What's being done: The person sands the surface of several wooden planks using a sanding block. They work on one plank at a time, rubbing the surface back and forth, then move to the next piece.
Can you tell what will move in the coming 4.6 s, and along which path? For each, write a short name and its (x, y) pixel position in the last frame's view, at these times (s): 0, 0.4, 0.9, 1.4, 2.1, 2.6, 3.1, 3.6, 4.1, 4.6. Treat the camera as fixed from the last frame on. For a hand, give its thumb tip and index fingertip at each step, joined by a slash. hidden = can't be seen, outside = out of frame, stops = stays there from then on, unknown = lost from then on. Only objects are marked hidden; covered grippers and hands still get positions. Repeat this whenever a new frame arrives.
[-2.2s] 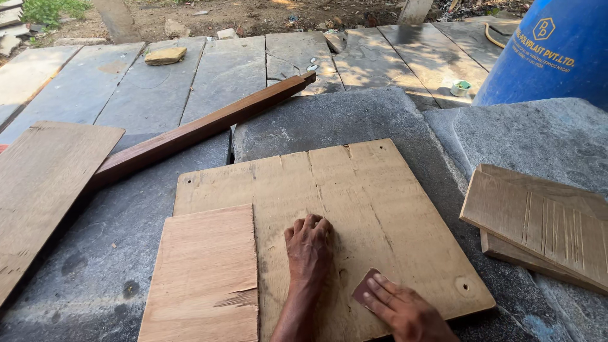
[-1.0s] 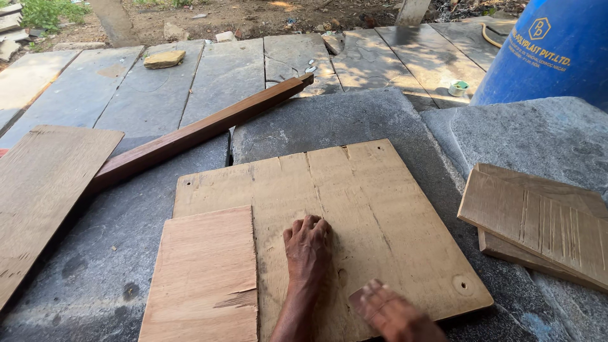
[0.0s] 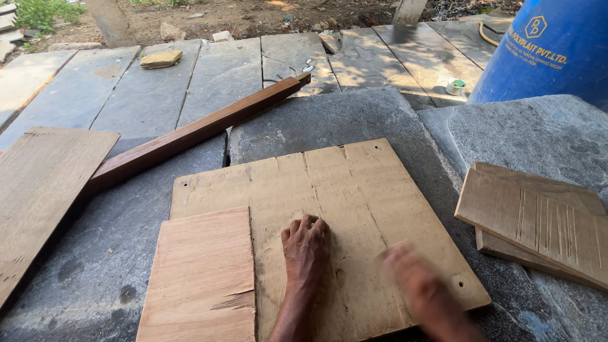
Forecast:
small reddish-brown sandpaper piece: (388, 257) (353, 256) (365, 214) (374, 182) (362, 169) (323, 166) (307, 160) (344, 157) (366, 150) (336, 182)
right hand: (405, 265)/(391, 253) (376, 261)/(363, 259) (375, 221)/(367, 219) (374, 187)/(367, 189) (359, 171)/(351, 176) (326, 168)/(319, 167) (311, 159)/(303, 161) (356, 151)/(348, 152) (369, 156)/(357, 157) (354, 187)/(336, 187)

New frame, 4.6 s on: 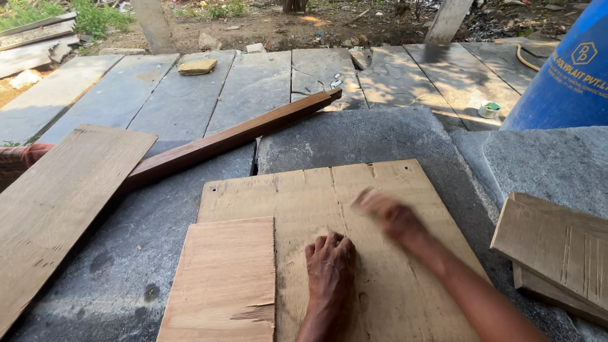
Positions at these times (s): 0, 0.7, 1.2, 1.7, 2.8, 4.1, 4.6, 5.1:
small reddish-brown sandpaper piece: (363, 199) (409, 192) (379, 226) (373, 236) (374, 219) (420, 201) (376, 248) (399, 217)
left hand: (340, 252)/(347, 243) (341, 250)/(347, 247) (343, 251)/(348, 247) (357, 242)/(354, 225) (354, 248)/(356, 237) (353, 258)/(357, 263) stops
right hand: (381, 206)/(362, 205) (419, 196)/(413, 200) (387, 229)/(393, 237) (380, 235)/(379, 212) (386, 224)/(375, 225) (421, 208)/(415, 216) (383, 251)/(370, 254) (387, 244)/(385, 230)

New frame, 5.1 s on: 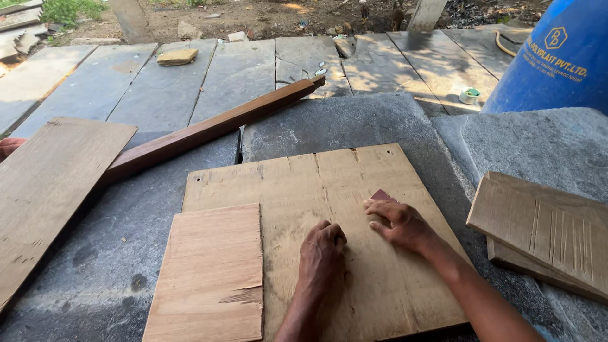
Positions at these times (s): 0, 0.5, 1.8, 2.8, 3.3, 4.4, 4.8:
small reddish-brown sandpaper piece: (381, 199) (385, 193) (377, 256) (400, 322) (411, 253) (409, 272) (391, 238)
left hand: (337, 237)/(340, 241) (338, 237)/(340, 243) (347, 266)/(346, 249) (347, 267)/(346, 259) (347, 266)/(346, 261) (383, 262)/(396, 249) (382, 248)/(389, 232)
right hand: (371, 225)/(368, 212) (393, 207)/(379, 193) (413, 246)/(412, 239) (412, 306)/(402, 301) (416, 264)/(409, 259) (428, 233)/(421, 228) (428, 234)/(418, 229)

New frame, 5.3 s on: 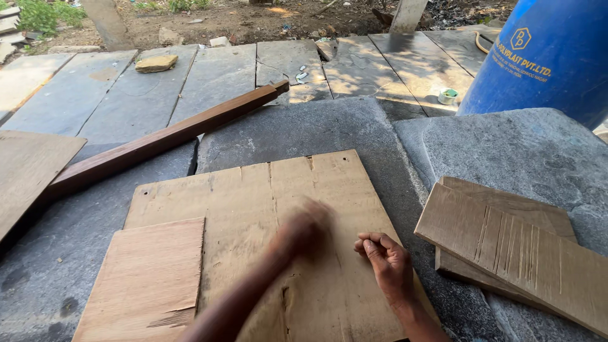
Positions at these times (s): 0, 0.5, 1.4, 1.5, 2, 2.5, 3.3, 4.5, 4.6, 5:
small reddish-brown sandpaper piece: (317, 209) (282, 173) (355, 171) (329, 153) (345, 172) (277, 166) (311, 179) (360, 182) (363, 180) (334, 165)
left hand: (310, 217)/(309, 209) (288, 180)/(287, 174) (341, 171)/(341, 170) (334, 161)/(336, 158) (327, 168)/(334, 165) (280, 171)/(281, 162) (302, 183)/(308, 177) (350, 185)/(355, 187) (360, 182)/(370, 185) (328, 171)/(333, 171)

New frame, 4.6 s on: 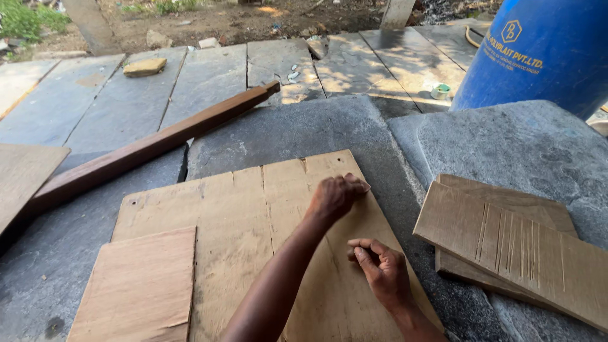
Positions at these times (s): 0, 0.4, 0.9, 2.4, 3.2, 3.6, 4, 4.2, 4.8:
small reddish-brown sandpaper piece: (358, 184) (328, 169) (365, 177) (316, 190) (288, 169) (297, 162) (323, 154) (360, 165) (332, 172)
left hand: (355, 186)/(366, 189) (323, 176)/(328, 175) (357, 182)/(372, 181) (295, 190)/(307, 191) (277, 171)/(277, 169) (296, 168)/(296, 166) (324, 162)/(327, 162) (347, 164)/(348, 166) (326, 177)/(328, 175)

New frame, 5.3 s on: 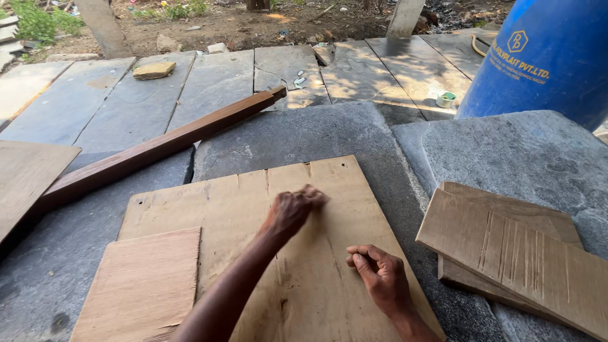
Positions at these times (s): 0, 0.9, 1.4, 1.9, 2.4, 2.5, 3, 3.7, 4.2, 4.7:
small reddish-brown sandpaper piece: (316, 196) (273, 185) (298, 189) (315, 183) (254, 178) (275, 188) (292, 211) (300, 232) (279, 213) (310, 254)
left hand: (296, 193)/(301, 194) (274, 186)/(277, 183) (286, 194)/(287, 201) (304, 184)/(312, 183) (252, 181)/(252, 185) (270, 195)/(271, 203) (280, 212)/(291, 209) (290, 230)/(293, 231) (271, 224)/(270, 228) (284, 243)/(286, 233)

